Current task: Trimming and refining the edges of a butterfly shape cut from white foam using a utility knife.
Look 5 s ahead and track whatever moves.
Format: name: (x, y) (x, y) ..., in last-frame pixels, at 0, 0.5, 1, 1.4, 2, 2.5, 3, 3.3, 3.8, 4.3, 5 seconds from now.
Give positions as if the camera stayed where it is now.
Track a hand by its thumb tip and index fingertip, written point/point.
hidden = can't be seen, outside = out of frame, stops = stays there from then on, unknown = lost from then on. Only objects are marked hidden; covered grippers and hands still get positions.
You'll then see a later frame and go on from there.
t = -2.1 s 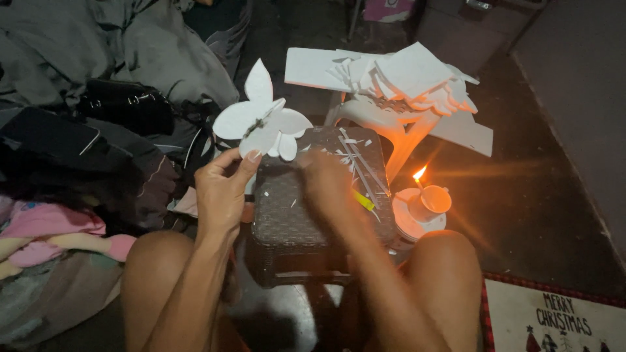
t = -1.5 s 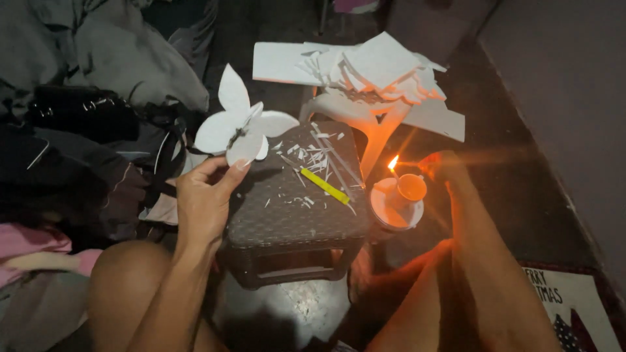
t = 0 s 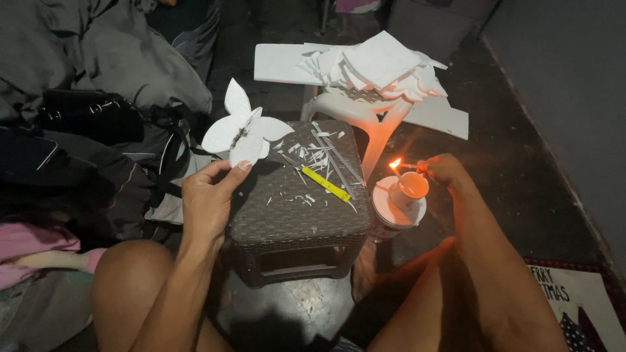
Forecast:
white foam butterfly: (243, 129) (241, 129) (239, 131) (235, 128) (248, 134) (255, 137) stops
translucent glue stick with burnt tip: (417, 166) (417, 168) (417, 166) (412, 115) (297, 137) (292, 138) (294, 139) (292, 139) (292, 140) (299, 141) (303, 139)
left hand: (251, 164)/(245, 164) (249, 164)/(243, 164) (249, 165)/(242, 162) (254, 164)/(248, 160) (263, 169)/(253, 162) (264, 170)/(256, 168) stops
right hand: (416, 167)/(419, 172) (418, 168)/(419, 169) (420, 167)/(422, 166) (419, 126)/(411, 135) (314, 148)/(307, 172) (309, 148)/(299, 158) (309, 148)/(300, 153) (308, 149)/(299, 153) (306, 149)/(299, 154) (303, 147)/(301, 145) (301, 146)/(308, 141)

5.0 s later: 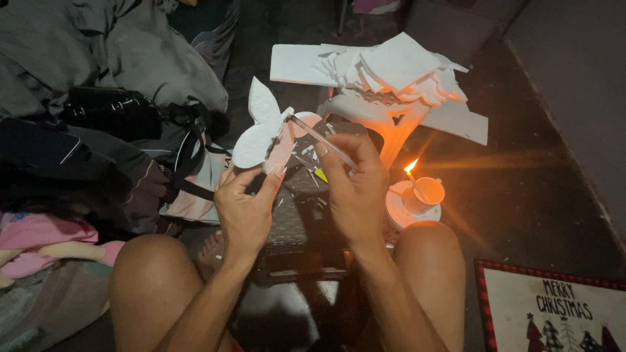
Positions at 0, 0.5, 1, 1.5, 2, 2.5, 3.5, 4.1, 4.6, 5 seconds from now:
white foam butterfly: (275, 137) (274, 136) (277, 138) (280, 140) (277, 136) (274, 135) (272, 134) (272, 133) (277, 135) (288, 139)
translucent glue stick with burnt tip: (320, 139) (316, 140) (322, 139) (325, 138) (310, 146) (309, 150) (310, 153) (306, 150) (308, 151) (325, 148)
left hand: (279, 171)/(273, 165) (280, 170)/(274, 165) (280, 168)/(274, 164) (281, 170)/(275, 165) (278, 170)/(272, 164) (279, 169)/(271, 164) (276, 169)/(269, 163) (276, 169)/(269, 162) (280, 168)/(276, 164) (288, 169)/(283, 174)
right hand: (318, 145)/(325, 140) (313, 150)/(320, 143) (318, 145)/(326, 138) (320, 146)/(327, 140) (304, 155)/(311, 152) (305, 157)/(312, 151) (306, 159)/(311, 151) (307, 157)/(311, 149) (307, 157)/(312, 152) (321, 144)/(329, 147)

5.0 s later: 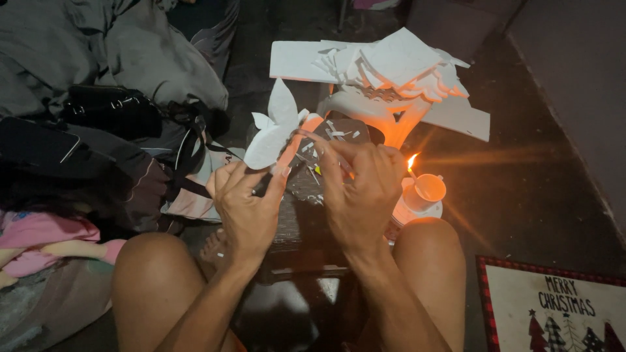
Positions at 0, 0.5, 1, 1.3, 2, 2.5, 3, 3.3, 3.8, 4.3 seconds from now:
white foam butterfly: (287, 136) (286, 136) (280, 132) (282, 132) (286, 136) (294, 139) (287, 135) (292, 139) (302, 145) (305, 148)
translucent glue stick with burnt tip: (324, 145) (342, 142) (328, 138) (327, 137) (335, 136) (346, 128) (394, 120) (369, 103) (368, 115) (370, 114)
left hand: (287, 166)/(283, 171) (288, 171)/(280, 172) (286, 172)/(281, 167) (287, 172)/(283, 169) (291, 172)/(286, 170) (295, 177)/(290, 175) (286, 176)/(283, 174) (289, 180)/(284, 179) (295, 181)/(292, 185) (298, 183)/(294, 188)
right hand: (320, 141)/(328, 144) (336, 135)/(344, 139) (323, 140)/(330, 138) (322, 142)/(327, 138) (326, 138)/(333, 134) (341, 128)/(352, 124) (396, 118)/(390, 123) (378, 122)/(381, 105) (333, 134)/(356, 105) (328, 134)/(359, 103)

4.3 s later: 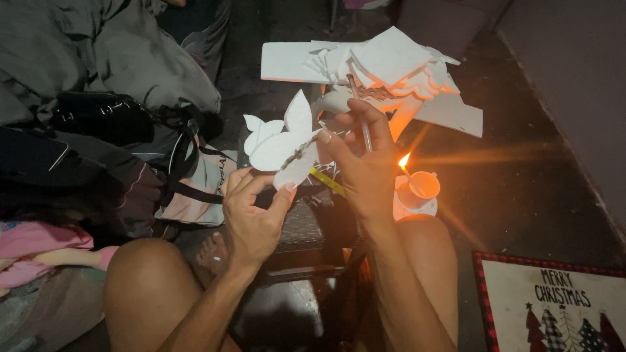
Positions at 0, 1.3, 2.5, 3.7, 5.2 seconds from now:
white foam butterfly: (297, 150) (295, 145) (282, 139) (287, 139) (297, 143)
translucent glue stick with burnt tip: (362, 114) (373, 115) (371, 121) (378, 118) (354, 116)
left hand: (291, 184)/(288, 190) (292, 185)/(290, 186) (281, 178)/(279, 178) (288, 179)/(284, 178) (279, 172)/(289, 173)
right hand: (320, 135)/(350, 104) (343, 132)/(362, 110) (327, 143)/(366, 111) (369, 131)/(365, 133) (341, 143)/(342, 146)

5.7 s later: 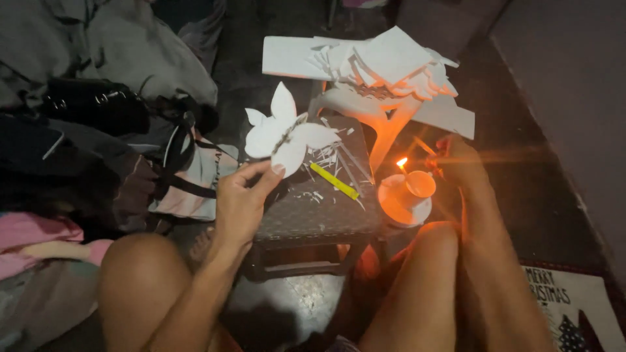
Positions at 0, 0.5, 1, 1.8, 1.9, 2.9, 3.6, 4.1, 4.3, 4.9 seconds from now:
translucent glue stick with burnt tip: (428, 150) (424, 164) (422, 169) (420, 167) (420, 167) (349, 143) (320, 146) (319, 145) (325, 144) (330, 144)
right hand: (429, 163)/(436, 149) (433, 169)/(429, 165) (430, 175)/(432, 176) (426, 170)/(436, 167) (427, 172)/(437, 171) (363, 148)/(356, 140) (339, 155)/(334, 148) (338, 154)/(335, 144) (339, 153)/(337, 142) (340, 156)/(341, 142)

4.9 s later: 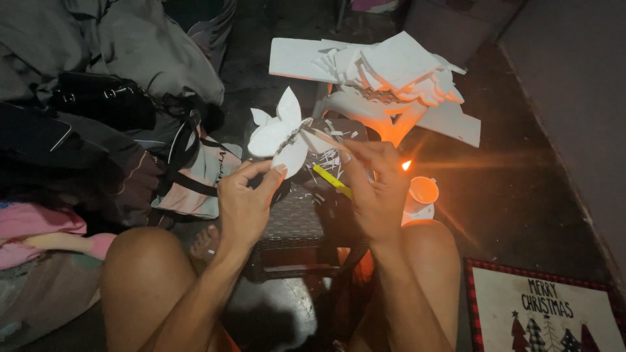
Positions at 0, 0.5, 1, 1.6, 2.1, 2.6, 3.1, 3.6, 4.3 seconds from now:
translucent glue stick with burnt tip: (331, 142) (321, 155) (344, 142) (333, 145) (322, 160) (330, 158) (328, 144) (326, 156) (319, 165)
right hand: (340, 154)/(341, 140) (329, 162)/(328, 152) (346, 152)/(351, 139) (343, 157)/(345, 145) (329, 166)/(328, 158) (347, 163)/(341, 157) (341, 155)/(338, 145) (335, 163)/(334, 151) (328, 172)/(326, 165)

